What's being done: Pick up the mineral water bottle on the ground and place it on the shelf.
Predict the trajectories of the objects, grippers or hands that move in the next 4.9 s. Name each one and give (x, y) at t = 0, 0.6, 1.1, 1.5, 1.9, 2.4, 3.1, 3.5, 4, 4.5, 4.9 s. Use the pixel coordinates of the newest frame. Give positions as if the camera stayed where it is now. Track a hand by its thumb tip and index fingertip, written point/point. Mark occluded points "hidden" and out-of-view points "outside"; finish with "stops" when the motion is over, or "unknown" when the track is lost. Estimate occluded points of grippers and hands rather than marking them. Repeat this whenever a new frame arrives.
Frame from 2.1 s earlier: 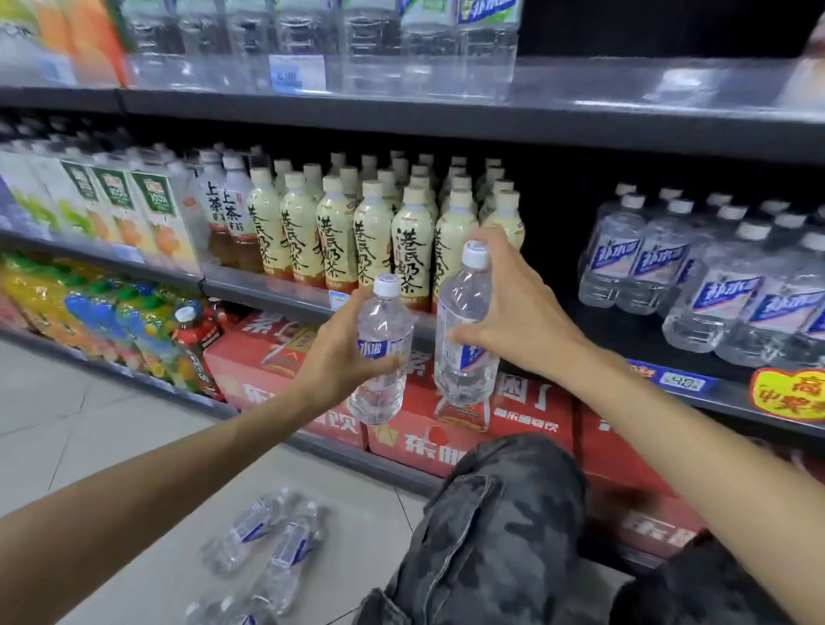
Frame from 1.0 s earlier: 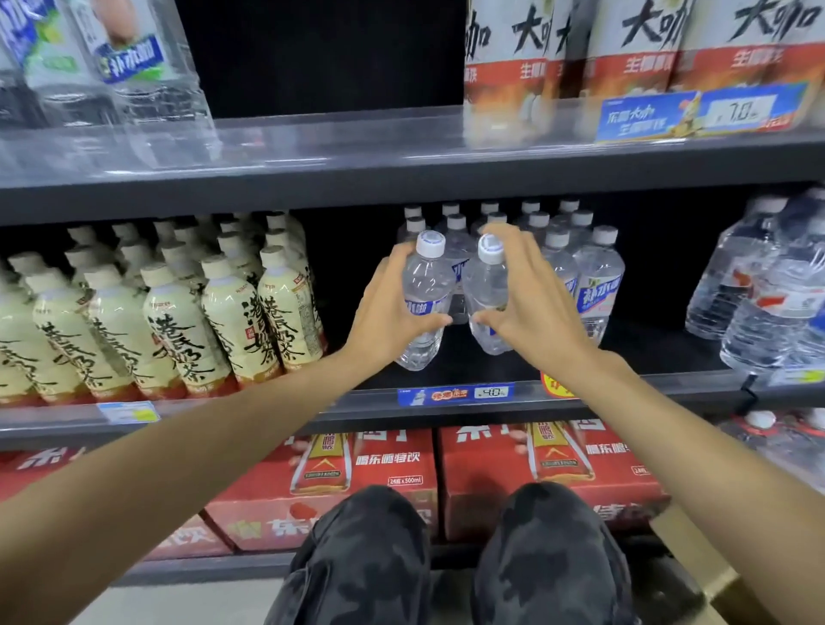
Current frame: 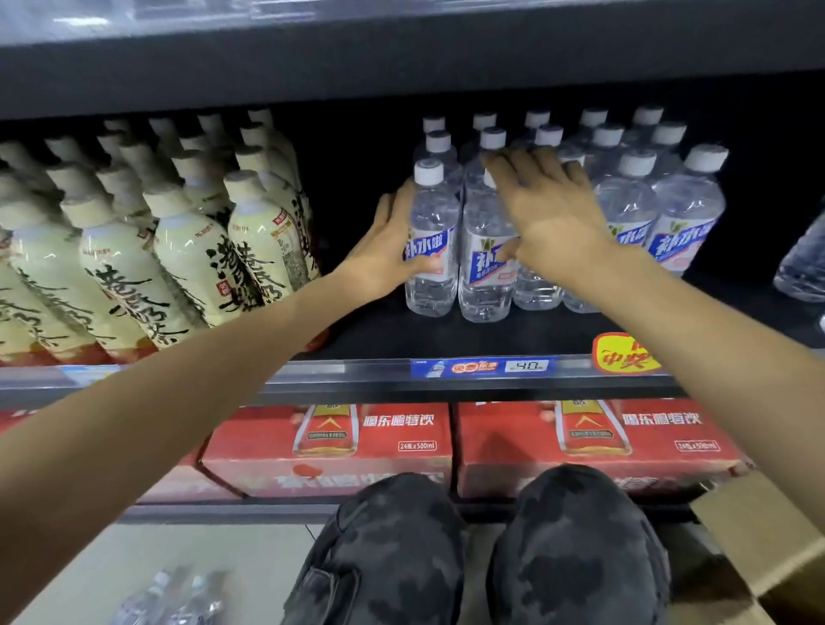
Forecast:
clear water bottle with blue and pink label: (487, 249) (492, 236) (491, 228) (492, 201) stops
clear water bottle with blue and pink label: (142, 603) (142, 603) (142, 603) (142, 603) (142, 603) (142, 603) (142, 603) outside outside outside (115, 611)
clear water bottle with blue and pink label: (196, 606) (196, 606) (196, 606) (196, 606) (196, 606) (196, 606) (196, 606) outside outside outside (184, 597)
left hand: (436, 260)/(411, 175) (454, 249)/(419, 175) (431, 248)/(409, 175) (378, 319)/(391, 279) (186, 493)/(195, 451) outside/(82, 590) outside/(121, 606) outside/(131, 596) outside/(132, 603) outside/(112, 621) (129, 623)/(89, 600)
right hand: (507, 256)/(496, 151) (509, 242)/(494, 143) (517, 211)/(493, 136) (420, 283)/(415, 239) (203, 455)/(205, 417) (104, 572)/(97, 557) (192, 594)/(174, 583) (167, 620)/(192, 570) outside/(216, 583) outside/(181, 604) (151, 620)/(157, 558)

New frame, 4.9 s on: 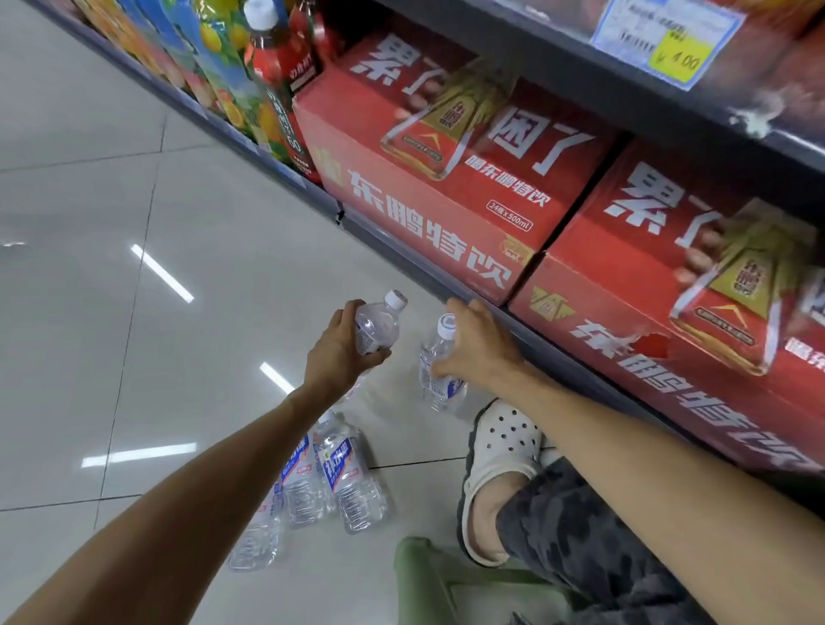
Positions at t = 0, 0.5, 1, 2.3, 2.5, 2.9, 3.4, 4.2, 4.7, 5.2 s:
clear water bottle with blue and pink label: (369, 330) (466, 282) outside hidden outside outside outside outside stops
clear water bottle with blue and pink label: (442, 367) (593, 328) hidden outside outside outside outside outside stops
left hand: (393, 354)/(367, 311) (518, 310)/(485, 229) unknown
right hand: (427, 373)/(444, 320) (589, 341)/(625, 244) unknown

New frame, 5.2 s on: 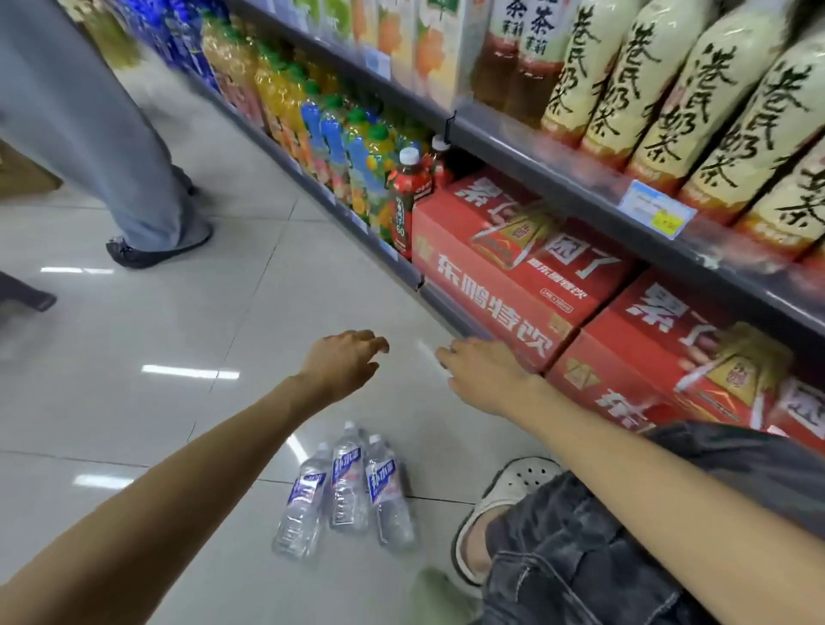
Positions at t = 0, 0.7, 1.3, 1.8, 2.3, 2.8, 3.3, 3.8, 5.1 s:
clear water bottle with blue and pink label: (348, 477) (348, 477) (353, 466) (371, 462) (390, 428) (454, 351) (645, 312) outside hidden
clear water bottle with blue and pink label: (388, 492) (388, 492) (384, 484) (435, 461) (456, 430) (531, 378) (774, 368) outside hidden
left hand: (379, 358)/(388, 343) (344, 465)/(336, 442) (363, 463)/(343, 432) (383, 470)/(368, 436) (408, 430)/(389, 393) (470, 354)/(448, 308) (656, 317)/(640, 240) outside unknown
right hand: (458, 363)/(446, 351) (401, 453)/(395, 435) (366, 485)/(391, 438) (418, 470)/(441, 439) (439, 438)/(463, 404) (512, 397)/(546, 345) (716, 392)/(819, 305) outside unknown

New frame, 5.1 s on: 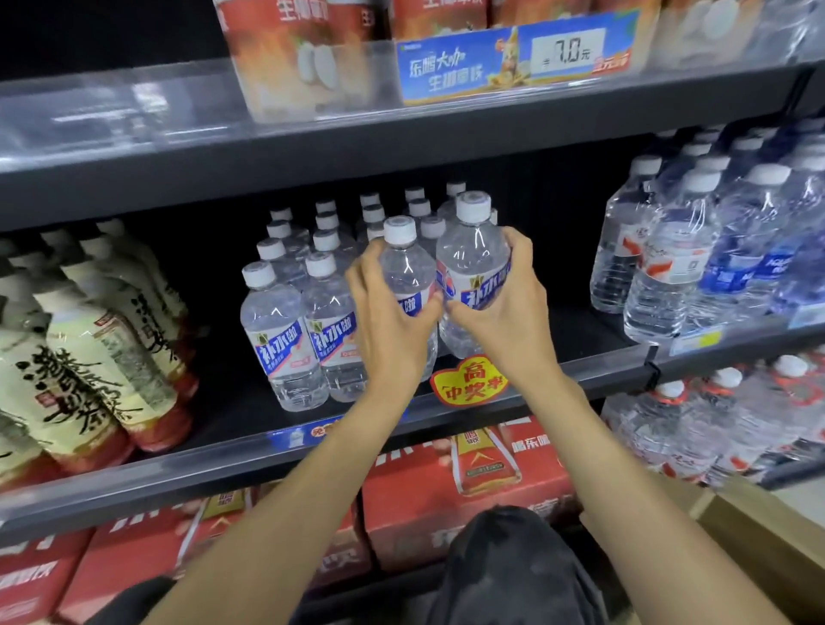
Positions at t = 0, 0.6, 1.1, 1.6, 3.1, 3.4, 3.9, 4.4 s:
clear water bottle with blue and pink label: (409, 294) (422, 304) (421, 320) (403, 321) (392, 327) stops
clear water bottle with blue and pink label: (472, 274) (481, 293) (478, 300) (458, 302) hidden hidden hidden hidden
left hand: (438, 290)/(384, 240) (455, 304)/(397, 258) (420, 276)/(425, 220) (403, 267)/(410, 240) outside outside outside outside
right hand: (440, 294)/(488, 233) (452, 319)/(495, 260) (473, 320)/(493, 270) (456, 321)/(475, 284) outside outside outside outside

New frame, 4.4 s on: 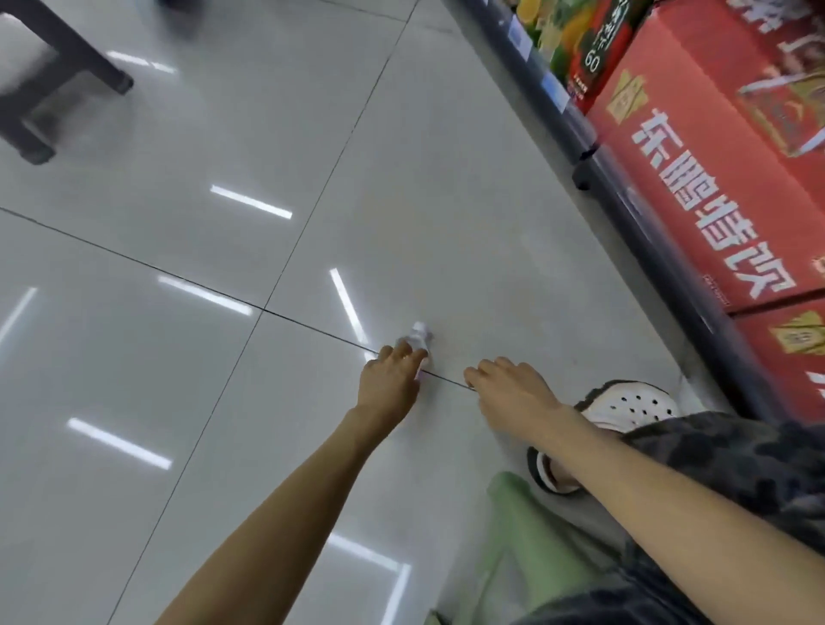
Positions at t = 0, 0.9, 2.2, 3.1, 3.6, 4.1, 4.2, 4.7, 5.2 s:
clear water bottle with blue and pink label: (412, 348) (422, 363) outside hidden hidden hidden hidden hidden hidden
left hand: (412, 378)/(421, 354) (426, 399)/(401, 360) outside unknown
right hand: (491, 389)/(472, 375) (526, 405)/(512, 391) outside unknown

